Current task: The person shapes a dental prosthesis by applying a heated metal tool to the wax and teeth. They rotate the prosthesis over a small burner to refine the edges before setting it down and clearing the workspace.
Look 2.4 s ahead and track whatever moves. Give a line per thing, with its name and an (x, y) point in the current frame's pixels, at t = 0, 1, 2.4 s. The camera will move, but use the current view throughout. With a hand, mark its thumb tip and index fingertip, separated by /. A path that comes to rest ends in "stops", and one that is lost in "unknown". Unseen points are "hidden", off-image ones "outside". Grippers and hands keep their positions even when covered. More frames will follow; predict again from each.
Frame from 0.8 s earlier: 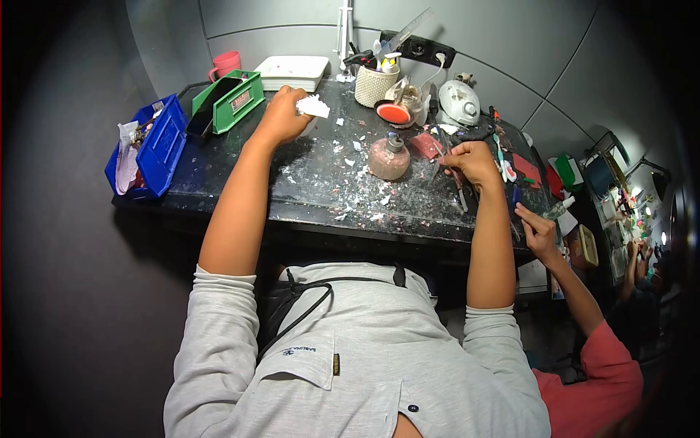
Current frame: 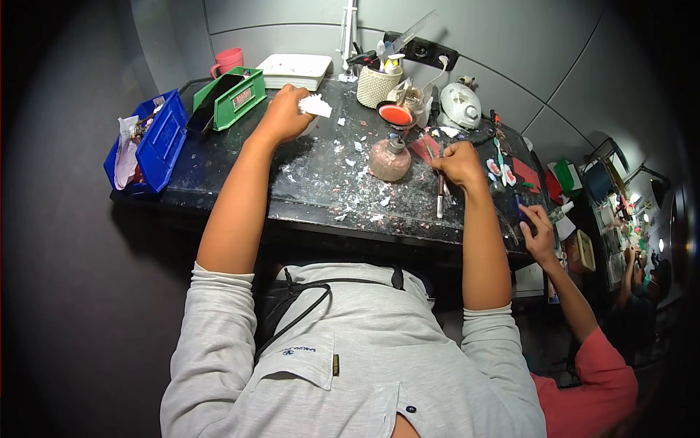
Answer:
thin metal wax tool: (431, 154) (456, 132) (440, 172)
right hand: (435, 165)/(447, 167) (462, 130)/(467, 125) (449, 192)/(458, 192)

